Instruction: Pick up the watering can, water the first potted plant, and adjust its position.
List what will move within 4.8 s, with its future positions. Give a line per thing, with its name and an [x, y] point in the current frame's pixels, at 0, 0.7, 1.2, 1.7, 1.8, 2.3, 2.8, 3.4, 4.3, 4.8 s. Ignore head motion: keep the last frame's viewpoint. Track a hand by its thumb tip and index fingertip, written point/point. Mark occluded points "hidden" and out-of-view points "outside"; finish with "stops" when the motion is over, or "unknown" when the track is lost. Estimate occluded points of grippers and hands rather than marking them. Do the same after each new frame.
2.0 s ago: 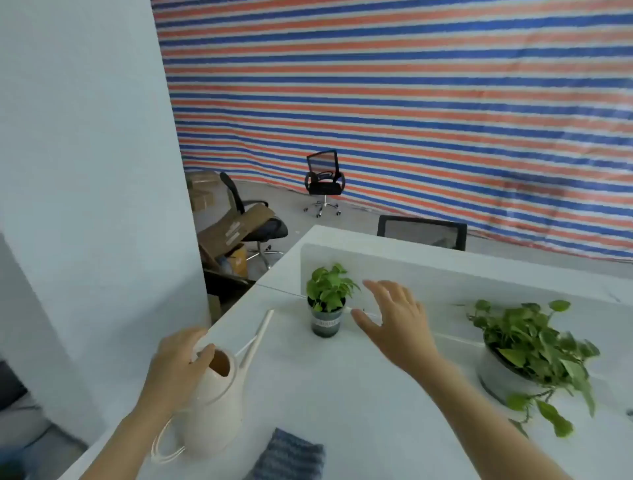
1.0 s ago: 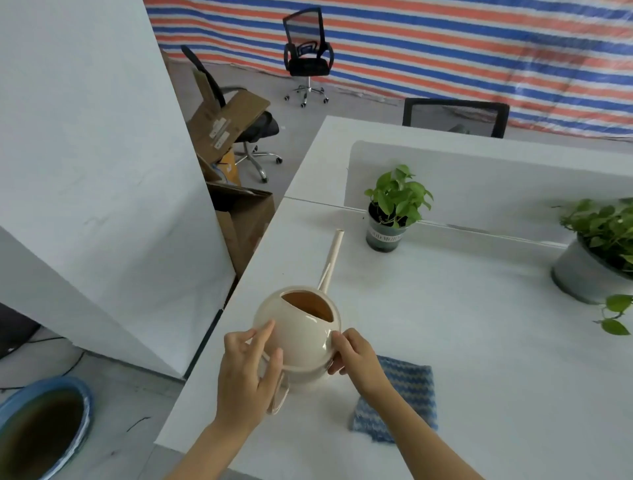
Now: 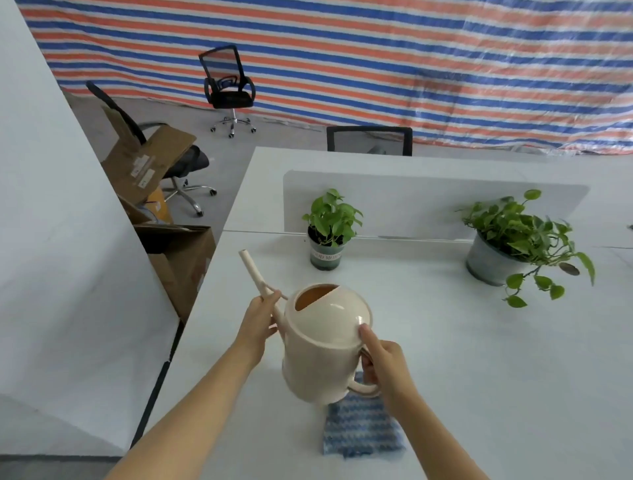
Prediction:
cream watering can: [324, 341] [421, 298] [421, 270] [421, 278] [423, 277] [458, 308] [467, 324] stops
left hand: [280, 290]/[287, 298] [331, 262]/[335, 238] [330, 270]/[331, 240] [329, 269]/[333, 238] [330, 269]/[332, 238] [330, 270]/[333, 241] [316, 335]/[311, 307] [306, 344]/[302, 320] [319, 246]/[312, 226] [323, 251]/[318, 235]
right hand: [358, 325]/[379, 362] [444, 276]/[462, 300] [438, 247]/[465, 272] [439, 252]/[469, 277] [443, 252]/[472, 278] [484, 290]/[499, 321] [501, 322]/[504, 353] [528, 302]/[520, 305] [353, 255]/[349, 239] [355, 260]/[361, 238]

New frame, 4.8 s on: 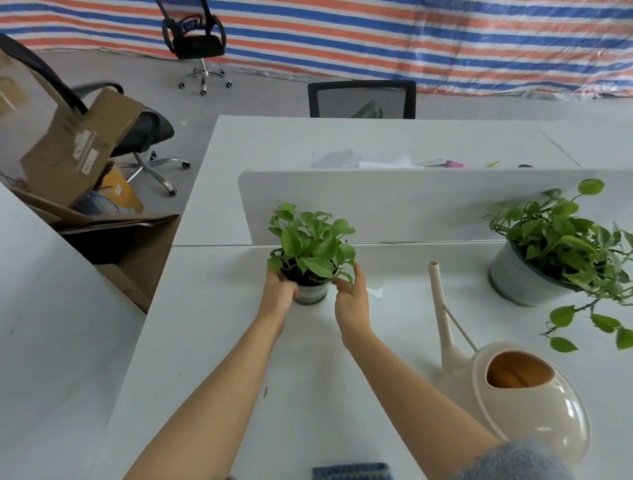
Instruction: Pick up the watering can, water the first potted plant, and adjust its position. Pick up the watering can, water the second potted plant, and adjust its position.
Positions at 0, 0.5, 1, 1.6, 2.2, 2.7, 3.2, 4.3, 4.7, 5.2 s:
cream watering can: [516, 401] [516, 401] [516, 401] [504, 408] [514, 411] [612, 433] outside outside outside outside
left hand: [299, 293]/[293, 262] [305, 357]/[295, 325] [466, 390]/[435, 360] [471, 336]/[427, 329] [473, 344]/[462, 344] [555, 377]/[552, 385] outside [613, 302]/[617, 310] [607, 316]/[584, 289] [599, 312]/[595, 309]
right hand: [345, 300]/[353, 262] [385, 353]/[393, 312] outside [567, 421]/[554, 479] [584, 414]/[583, 477] outside outside outside outside outside

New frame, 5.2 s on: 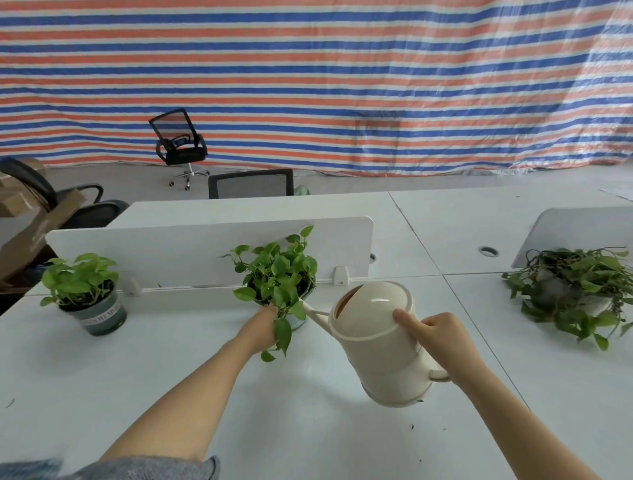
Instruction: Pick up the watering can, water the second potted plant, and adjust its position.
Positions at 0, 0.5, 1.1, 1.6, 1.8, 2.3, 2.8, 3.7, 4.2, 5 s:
cream watering can: [382, 341] [405, 346] [456, 369] [463, 375] stops
left hand: [277, 322]/[284, 322] [276, 320]/[274, 306] [282, 321]/[277, 318] [275, 323]/[273, 310] [276, 327]/[274, 309] [262, 327]/[260, 310] [240, 305]/[249, 301] [227, 297]/[244, 295] [262, 307]/[259, 304] [379, 414]/[375, 387]
right hand: [393, 314]/[442, 332] [419, 320]/[466, 342] [476, 360]/[498, 404] [483, 376]/[508, 420] [506, 376]/[504, 407] [406, 313]/[401, 319] [326, 310]/[327, 301] [330, 280]/[329, 281] [322, 274]/[324, 277] [453, 396]/[439, 401]

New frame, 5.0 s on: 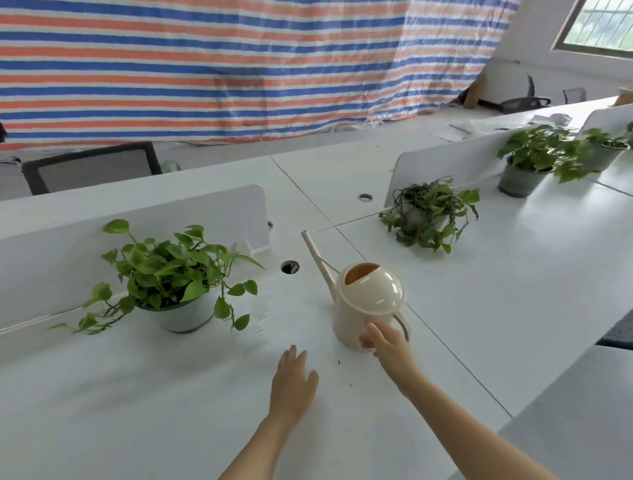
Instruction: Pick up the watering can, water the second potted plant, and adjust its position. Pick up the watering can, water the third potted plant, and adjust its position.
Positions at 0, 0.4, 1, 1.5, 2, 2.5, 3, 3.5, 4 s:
cream watering can: [366, 305] [366, 305] [368, 304] [382, 302] [464, 293] [523, 277] [568, 242] [563, 232] [550, 219]
left hand: [312, 364]/[303, 343] [372, 363]/[361, 343] [380, 389]/[351, 354] [378, 370]/[376, 373] [388, 264]/[373, 266] [458, 231]/[467, 238] [492, 231]/[487, 231] [476, 223]/[455, 216] [462, 220]/[444, 200]
right hand: [367, 325]/[358, 333] [421, 341]/[422, 354] [399, 327]/[405, 332] [408, 323]/[409, 325] [514, 317]/[503, 322] [579, 286]/[604, 287] [610, 244]/[628, 240] [598, 233]/[613, 229] [582, 215]/[597, 208]

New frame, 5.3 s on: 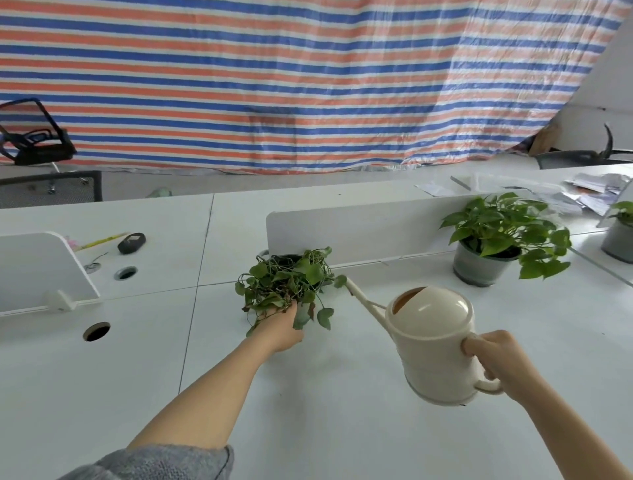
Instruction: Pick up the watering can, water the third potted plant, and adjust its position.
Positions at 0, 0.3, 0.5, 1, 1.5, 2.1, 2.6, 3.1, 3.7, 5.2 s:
cream watering can: [434, 343] [456, 352] [460, 355] [460, 357] [461, 355] [461, 355] [461, 355] [461, 355] [461, 355] [528, 452]
left hand: [299, 331]/[292, 293] [303, 333]/[293, 292] [305, 332]/[293, 292] [306, 333]/[293, 293] [305, 334]/[293, 294] [272, 366]/[274, 350] [260, 275]/[272, 279] [261, 269]/[273, 277] [290, 339]/[274, 328] [409, 420]/[384, 391]
right hand: [468, 354]/[485, 354] [485, 369]/[503, 376] [483, 373]/[502, 384] [477, 382]/[494, 391] [474, 385]/[491, 382] [344, 361]/[352, 330] [309, 320]/[317, 292] [313, 310]/[317, 281] [361, 344]/[359, 303] [563, 473]/outside

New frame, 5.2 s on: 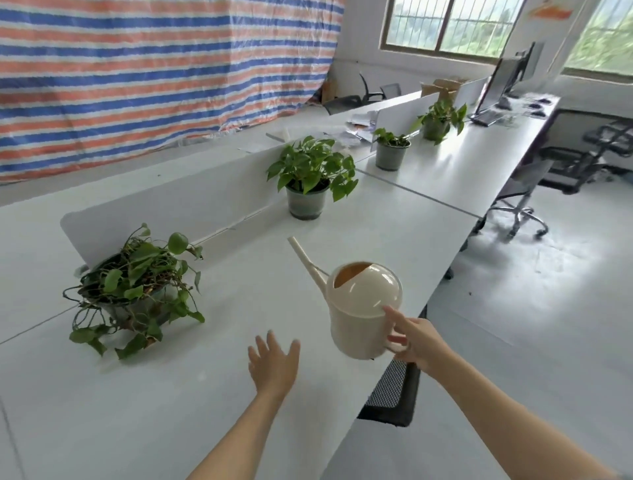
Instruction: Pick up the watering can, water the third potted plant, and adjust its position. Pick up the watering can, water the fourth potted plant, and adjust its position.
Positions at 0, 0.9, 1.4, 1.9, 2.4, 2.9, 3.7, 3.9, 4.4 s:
cream watering can: [363, 309] [486, 287] [441, 238] [408, 213] [394, 176] [392, 168] [400, 167] [404, 170] [401, 176]
left hand: [291, 338]/[267, 331] [434, 257]/[435, 257] [398, 213]/[393, 217] [364, 198]/[356, 204] [341, 188]/[327, 194] [339, 200]/[319, 188] stops
right hand: [379, 307]/[378, 327] [528, 261]/[534, 285] [468, 210]/[473, 233] [422, 184]/[439, 191] [398, 157]/[416, 163] [394, 147]/[414, 148] [403, 147]/[421, 152] [409, 151]/[427, 157] [409, 162]/[420, 172]

